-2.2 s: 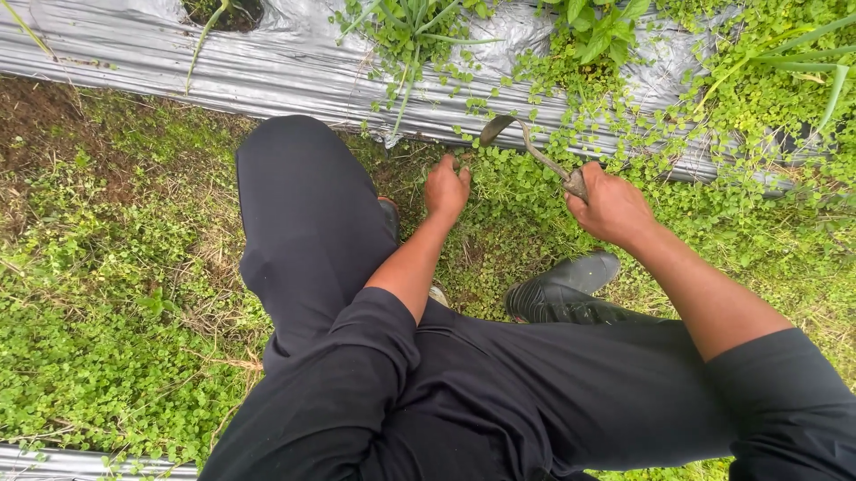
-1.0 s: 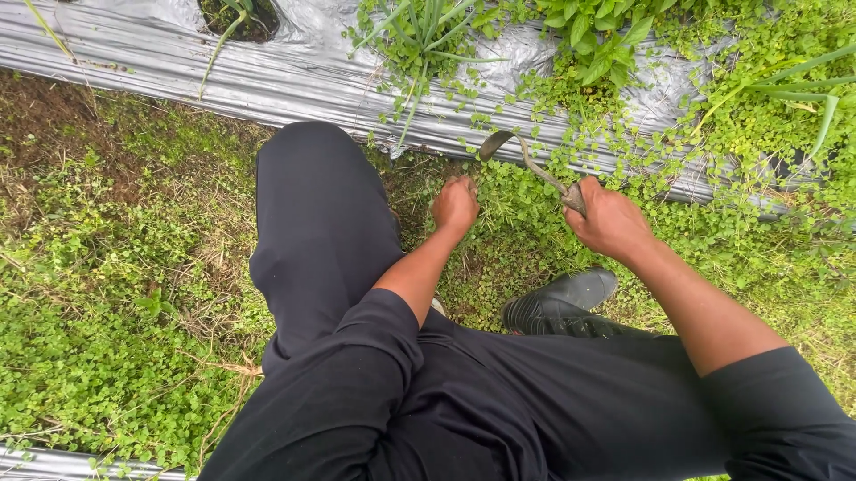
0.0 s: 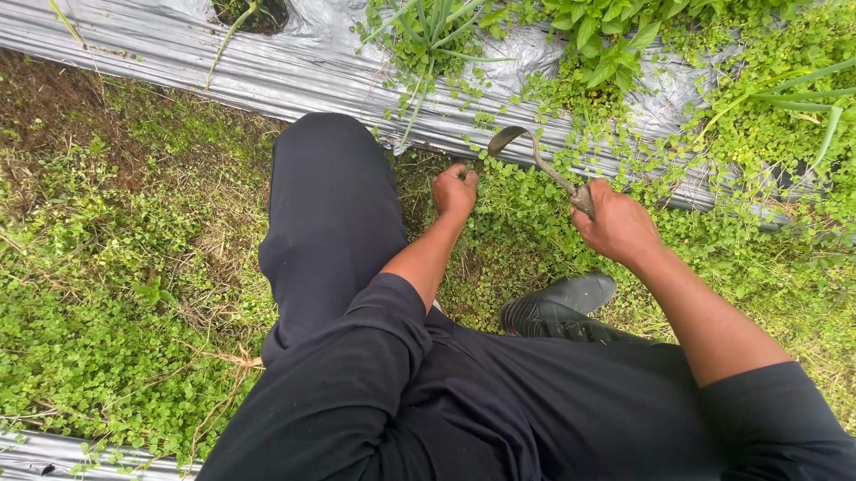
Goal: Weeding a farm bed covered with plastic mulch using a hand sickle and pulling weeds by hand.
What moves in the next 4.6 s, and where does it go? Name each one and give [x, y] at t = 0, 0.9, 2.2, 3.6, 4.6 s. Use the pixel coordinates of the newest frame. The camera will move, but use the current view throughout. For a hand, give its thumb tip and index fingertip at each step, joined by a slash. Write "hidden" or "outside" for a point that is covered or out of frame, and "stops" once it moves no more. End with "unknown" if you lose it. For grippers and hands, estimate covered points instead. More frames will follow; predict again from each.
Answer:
curved hand sickle with wooden handle: [551, 172] [552, 172] [555, 171] [558, 174] [572, 182]
left hand: [473, 179]/[472, 181] [478, 184]/[471, 183] [491, 173]/[475, 166] [485, 210]/[489, 211] [509, 192]/[504, 159]

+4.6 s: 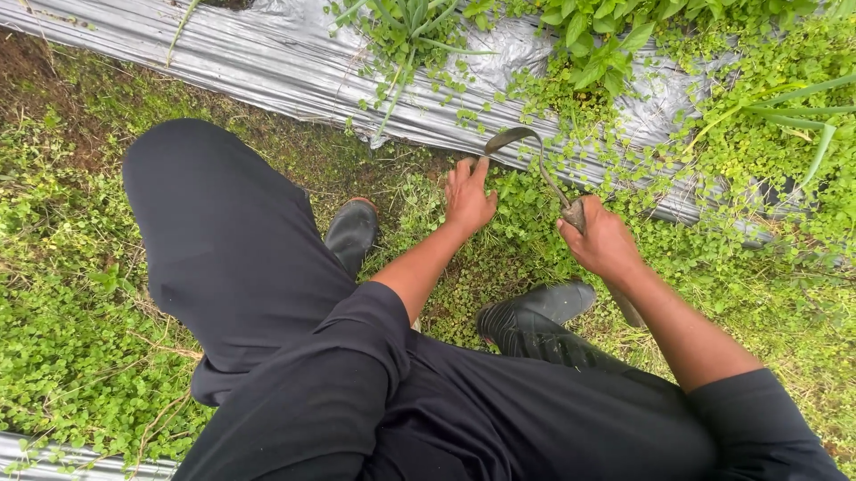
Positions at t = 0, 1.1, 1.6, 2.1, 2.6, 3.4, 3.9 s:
curved hand sickle with wooden handle: [554, 188] [565, 182] [565, 183] [567, 186] [564, 192] [524, 197] [509, 198]
left hand: [490, 194]/[486, 158] [499, 171]/[489, 159] [499, 168]/[490, 160] [498, 158]/[491, 164] [479, 198]/[485, 196] [455, 195]/[457, 186] [450, 210]/[455, 204]
right hand: [560, 226]/[577, 222] [567, 223]/[581, 217] [565, 225]/[581, 218] [565, 226]/[581, 220] [559, 233]/[580, 227] [521, 238]/[546, 237] [508, 235]/[534, 237]

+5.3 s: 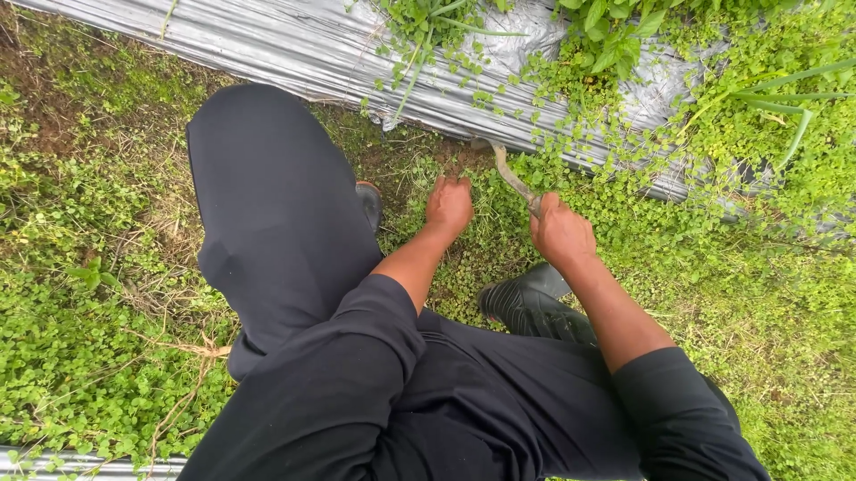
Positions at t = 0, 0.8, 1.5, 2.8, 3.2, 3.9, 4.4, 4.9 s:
curved hand sickle with wooden handle: [512, 179] [504, 180] [492, 180] [503, 175] [512, 172] [524, 173] [517, 192] [492, 169]
left hand: [457, 199]/[464, 190] [459, 208]/[462, 201] [461, 210]/[463, 200] [458, 201]/[456, 184] [459, 202]/[460, 198] [456, 218]/[455, 218] [471, 215]/[457, 224] [420, 185]/[412, 186]
right hand: [530, 219]/[546, 216] [524, 217]/[539, 215] [517, 217]/[529, 215] [526, 215]/[540, 212] [531, 216]/[547, 211] [540, 218]/[554, 214] [537, 238]/[550, 231] [517, 218]/[533, 211]

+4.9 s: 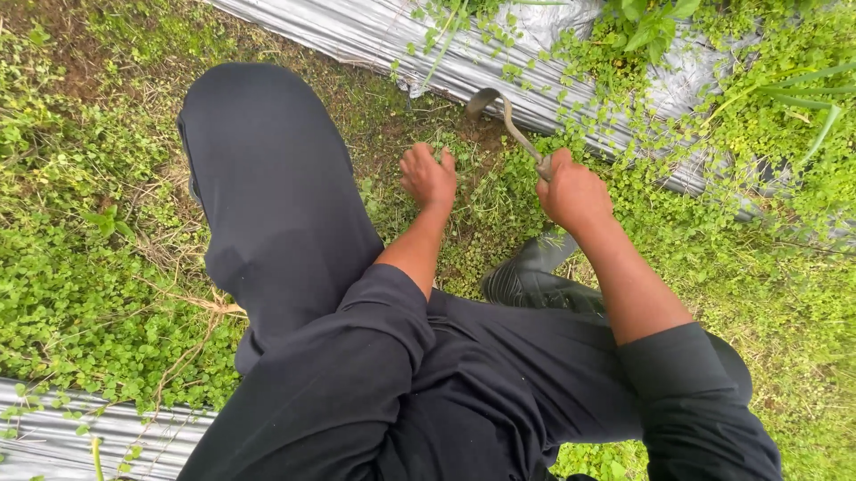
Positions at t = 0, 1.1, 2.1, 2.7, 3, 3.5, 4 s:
curved hand sickle with wooden handle: [518, 135] [465, 130] [458, 123] [459, 132] [472, 127] [483, 137] [480, 137]
left hand: [441, 153]/[433, 153] [446, 145]/[442, 148] [442, 135]/[403, 134] [453, 161]/[446, 162] [454, 163]/[445, 157] [465, 153]/[461, 157] [460, 159]/[460, 159]
right hand: [539, 185]/[555, 180] [485, 168]/[505, 164] [480, 160]/[495, 160] [484, 167]/[499, 161] [494, 164]/[513, 161] [506, 173]/[524, 167] [505, 174]/[522, 165]

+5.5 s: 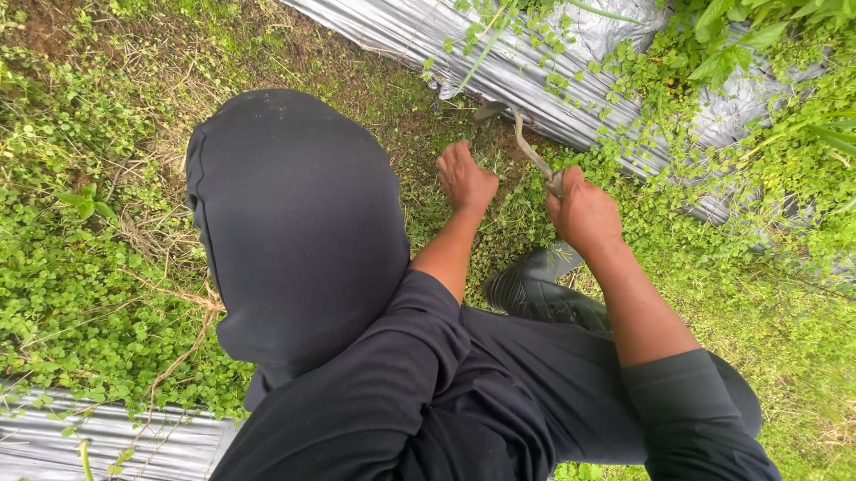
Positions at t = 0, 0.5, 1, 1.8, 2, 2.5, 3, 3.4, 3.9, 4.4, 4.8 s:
curved hand sickle with wooden handle: [530, 152] [538, 156] [534, 164] [538, 164] [542, 158] [525, 168] [517, 161] [499, 167] [495, 168] [498, 170] [490, 175]
left hand: [481, 173]/[468, 145] [500, 156]/[491, 156] [497, 160]/[491, 159] [512, 211]/[500, 208] [515, 168]/[499, 185] [497, 174]/[487, 167] [467, 156]/[434, 164] [466, 167]/[455, 174] [461, 168]/[455, 174] stops
right hand: [548, 200]/[566, 196] [554, 203]/[568, 201] [555, 210]/[572, 204] [555, 213]/[575, 208] [559, 206]/[578, 203] [548, 211]/[562, 208] [537, 206]/[553, 203] [516, 208]/[536, 203] [518, 206]/[535, 201] [518, 209]/[536, 203] [513, 213]/[530, 204]

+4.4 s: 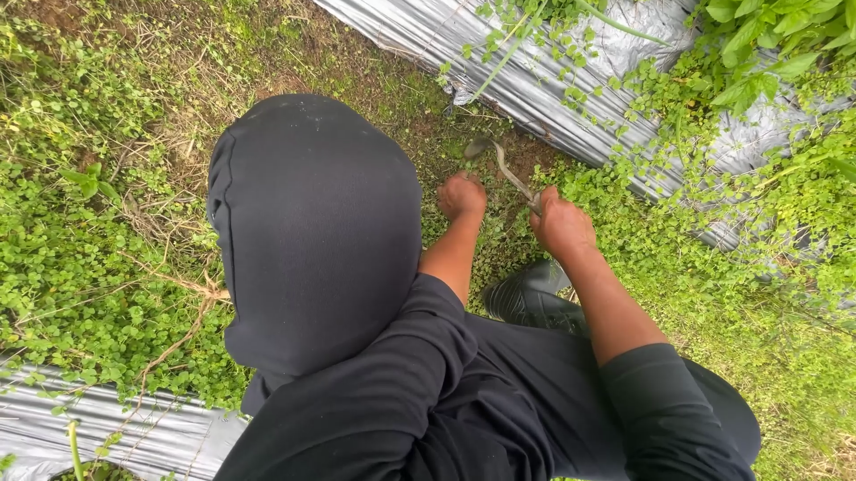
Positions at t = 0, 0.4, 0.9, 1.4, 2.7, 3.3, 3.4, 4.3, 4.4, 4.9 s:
curved hand sickle with wooden handle: [511, 176] [502, 181] [498, 173] [497, 181] [518, 192] [520, 172] [517, 174] [506, 188] [504, 185] [500, 200]
left hand: [471, 175]/[466, 175] [473, 177]/[464, 179] [473, 176]/[467, 178] [475, 176]/[469, 178] [480, 192]/[478, 196] [477, 228]/[466, 239] [476, 231]/[466, 241] [460, 198]/[459, 203] [458, 198]/[458, 201] [457, 204]/[459, 209]
right hand: [528, 218]/[546, 213] [522, 222]/[541, 213] [519, 215]/[535, 209] [521, 217]/[534, 209] [541, 230]/[553, 223] [540, 219]/[555, 214] [540, 221]/[555, 216] [524, 230]/[540, 227] [525, 232]/[536, 226] [520, 239]/[534, 233]

